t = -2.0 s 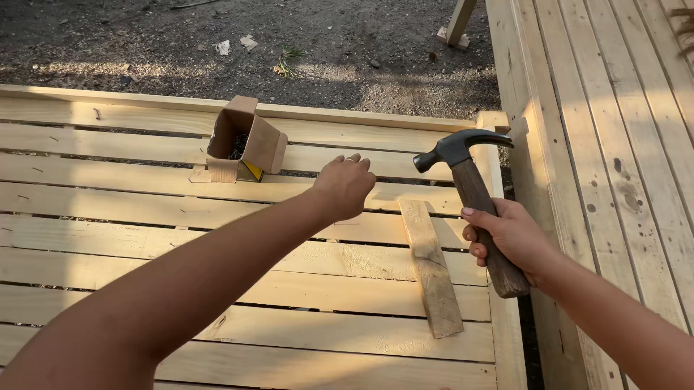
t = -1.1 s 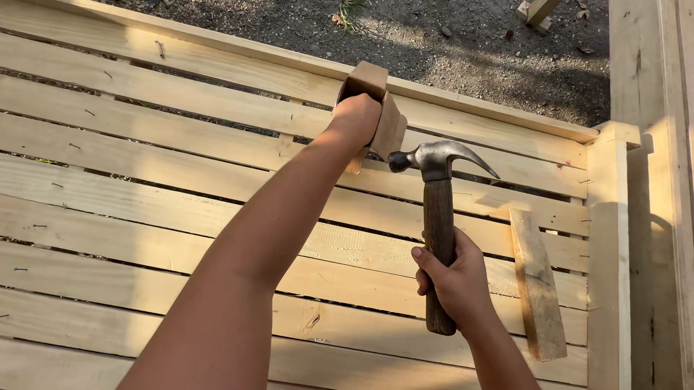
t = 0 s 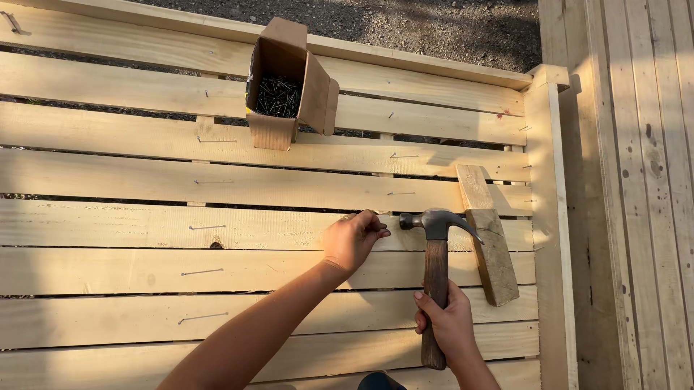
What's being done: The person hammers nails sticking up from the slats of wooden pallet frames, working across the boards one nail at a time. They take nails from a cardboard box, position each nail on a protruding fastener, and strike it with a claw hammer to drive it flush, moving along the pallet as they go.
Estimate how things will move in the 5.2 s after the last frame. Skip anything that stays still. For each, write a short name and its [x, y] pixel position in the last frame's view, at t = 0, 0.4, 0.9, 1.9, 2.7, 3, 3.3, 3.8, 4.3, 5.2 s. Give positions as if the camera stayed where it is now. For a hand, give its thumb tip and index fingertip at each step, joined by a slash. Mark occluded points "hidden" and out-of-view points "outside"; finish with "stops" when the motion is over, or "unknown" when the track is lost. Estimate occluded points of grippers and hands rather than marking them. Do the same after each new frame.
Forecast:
claw hammer with wooden handle: [436, 271] [436, 275] [433, 270] [457, 267] [466, 261] [459, 267] [474, 258] [470, 260] [456, 224] [501, 189]
steel nail: [387, 227] [388, 231] [395, 232] [402, 221] stops
left hand: [386, 232]/[374, 228] [382, 230]/[372, 231] [391, 239]/[384, 231] [401, 230]/[392, 215] [378, 253]/[381, 226] [378, 249]/[381, 225] [376, 251]/[380, 226] [377, 249]/[381, 224] [358, 201]/[361, 183] [295, 84]/[296, 78]
right hand: [416, 293]/[423, 290] [416, 297]/[421, 289] [418, 297]/[427, 291] [443, 300]/[459, 291] [448, 292]/[465, 283] [441, 294]/[456, 284] [454, 291]/[469, 287] [454, 288]/[467, 270] [433, 255]/[445, 250] [486, 228]/[494, 223]

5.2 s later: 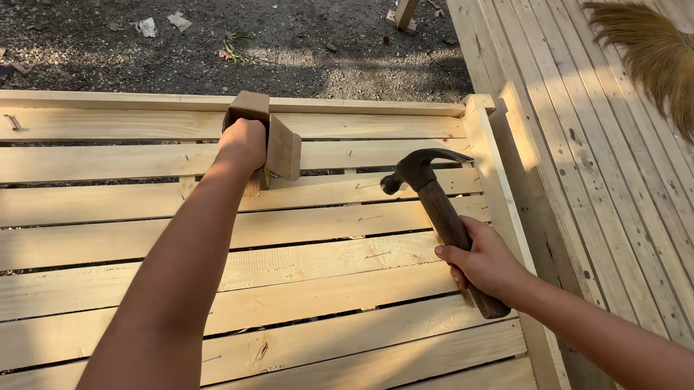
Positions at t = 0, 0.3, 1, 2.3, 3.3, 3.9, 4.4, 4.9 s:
claw hammer with wooden handle: [442, 214] [528, 212] [542, 252] [506, 265] [521, 265] [519, 263] [530, 261] [498, 256]
short wooden offcut block: [436, 234] [436, 234] [436, 234] [436, 234] [436, 234] [481, 271] [472, 291] [462, 291]
left hand: [256, 146]/[256, 141] [262, 135]/[259, 127] [466, 230]/[460, 222] [469, 237]/[468, 217] [451, 243]/[452, 235] [449, 267]/[447, 246] [449, 268]/[437, 241] [450, 269]/[438, 240]
right hand: [436, 250]/[443, 245] [518, 245]/[529, 242] [525, 272]/[528, 266] [507, 290]/[515, 279] [521, 289]/[530, 276] [518, 282]/[518, 281] [524, 278]/[520, 279] [499, 281]/[509, 281]

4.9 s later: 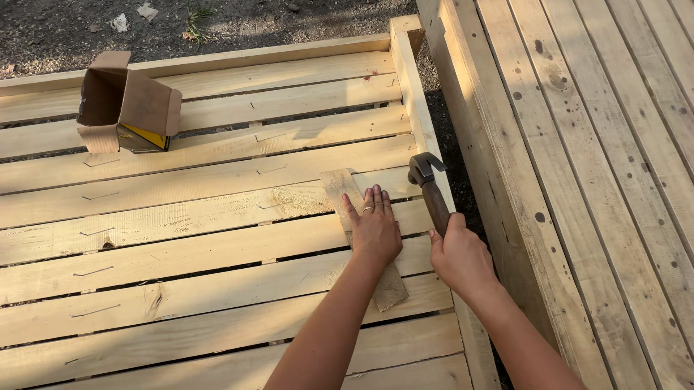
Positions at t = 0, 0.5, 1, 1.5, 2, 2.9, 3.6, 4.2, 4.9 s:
claw hammer with wooden handle: [435, 204] [461, 203] [467, 204] [470, 212] [474, 211] [454, 212] [454, 212] [457, 212] [462, 210]
left hand: [393, 224]/[381, 193] [384, 223]/[382, 191] [401, 200]/[405, 195] [420, 194]/[417, 189] [393, 189]/[398, 178] [379, 201]/[377, 199] [385, 198]/[384, 195] [379, 193]/[387, 196] [386, 194]/[384, 193]
right hand: [432, 231]/[451, 232] [454, 227]/[470, 221] [451, 217]/[454, 226] [448, 228]/[451, 228] [450, 225]/[454, 227] [433, 234]/[440, 233] [433, 234]/[439, 231] [435, 232]/[441, 231] [441, 226]/[445, 227]

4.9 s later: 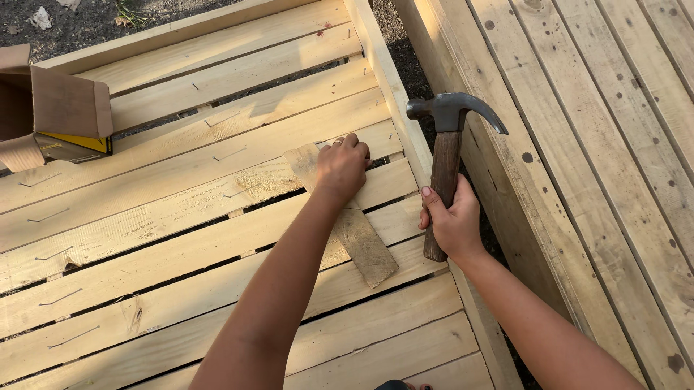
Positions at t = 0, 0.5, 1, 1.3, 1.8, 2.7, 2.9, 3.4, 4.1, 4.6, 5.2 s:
claw hammer with wooden handle: [446, 166] [443, 164] [384, 155] [348, 171] [280, 216] [294, 244] [292, 247] [290, 248] [293, 256] [309, 254] [305, 252]
open cardboard box of nails: [46, 112] [46, 112] [46, 112] [46, 112] [46, 112] [47, 110] [37, 188] [38, 293] outside stops
short wooden offcut block: [346, 220] [346, 220] [337, 276] [265, 310] [126, 375] outside outside stops
left hand: [365, 162]/[363, 161] [361, 165]/[356, 145] [339, 226]/[334, 205] [296, 273]/[310, 263] [199, 295]/[214, 277] [116, 145]/[111, 133] [126, 201]/[118, 201] [109, 288]/[128, 259] [131, 240]/[141, 222] [134, 238]/[141, 229] [141, 234]/[148, 228]
right hand: [425, 187]/[430, 187] [421, 189]/[428, 189] [365, 182]/[374, 174] [339, 204]/[346, 193] [292, 251]/[301, 237] [298, 273]/[302, 253] [287, 282]/[289, 264] [279, 276]/[286, 262] [282, 285]/[289, 270] [294, 281]/[302, 269] [290, 278]/[299, 266]

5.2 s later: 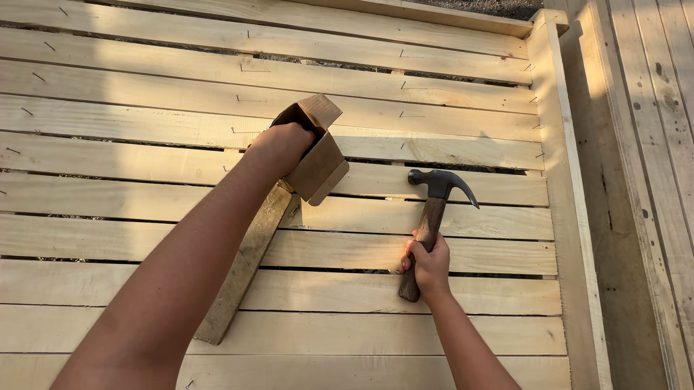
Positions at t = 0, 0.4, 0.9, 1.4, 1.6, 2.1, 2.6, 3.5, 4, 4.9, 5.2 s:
steel nail: hidden hidden [392, 162] [395, 163] [396, 163] [389, 176] [386, 181] [393, 176] [393, 176] [395, 180] [396, 180]
left hand: [291, 154]/[296, 152] [296, 142]/[309, 139] [382, 151]/[391, 154] [398, 155]/[403, 157] [387, 167]/[390, 168] [372, 186]/[390, 179] [369, 185]/[372, 188] [390, 175]/[390, 172] [387, 182]/[390, 171] [387, 184]/[384, 169] [369, 203]/[380, 188]
right hand: [409, 240]/[415, 234] [407, 240]/[413, 234] [406, 242]/[412, 234] [402, 241]/[406, 234] [401, 241]/[406, 233] [404, 238]/[407, 234] [403, 243]/[407, 234] [404, 242]/[406, 235] [403, 241]/[405, 235] [428, 230]/[425, 241] [410, 228]/[411, 236]

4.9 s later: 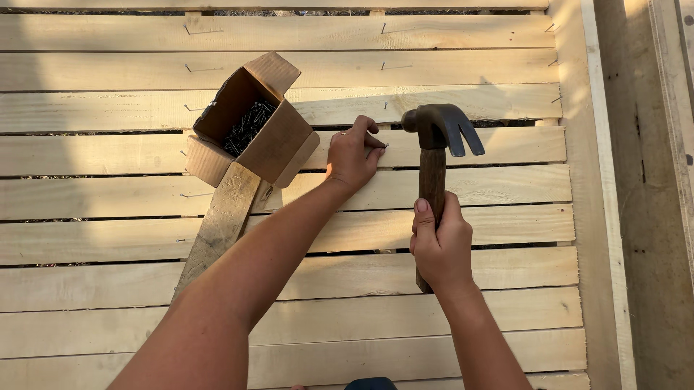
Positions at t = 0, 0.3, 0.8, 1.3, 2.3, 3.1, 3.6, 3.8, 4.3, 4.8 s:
claw hammer with wooden handle: [432, 182] [410, 186] [423, 176] [379, 182] [447, 146] [632, 167] [610, 174] [610, 174] [596, 180] [576, 181]
steel nail: hidden hidden hidden hidden [283, 69] [512, 110] [521, 143] [521, 146] stops
left hand: [378, 150]/[373, 133] [360, 173]/[371, 155] [342, 136]/[351, 129] [257, 124]/[275, 114] [280, 81]/[280, 59] [524, 112]/[519, 108] [523, 145]/[519, 143] [522, 145]/[518, 144] [530, 148]/[525, 148] [527, 147]/[525, 147]
right hand: [421, 202]/[419, 213] [401, 201]/[405, 208] [413, 191]/[410, 205] [373, 195]/[372, 214] [442, 158]/[435, 179] [632, 178]/[617, 193] [605, 189]/[595, 201] [605, 190]/[595, 203] [593, 199]/[588, 205] [576, 198]/[579, 208]

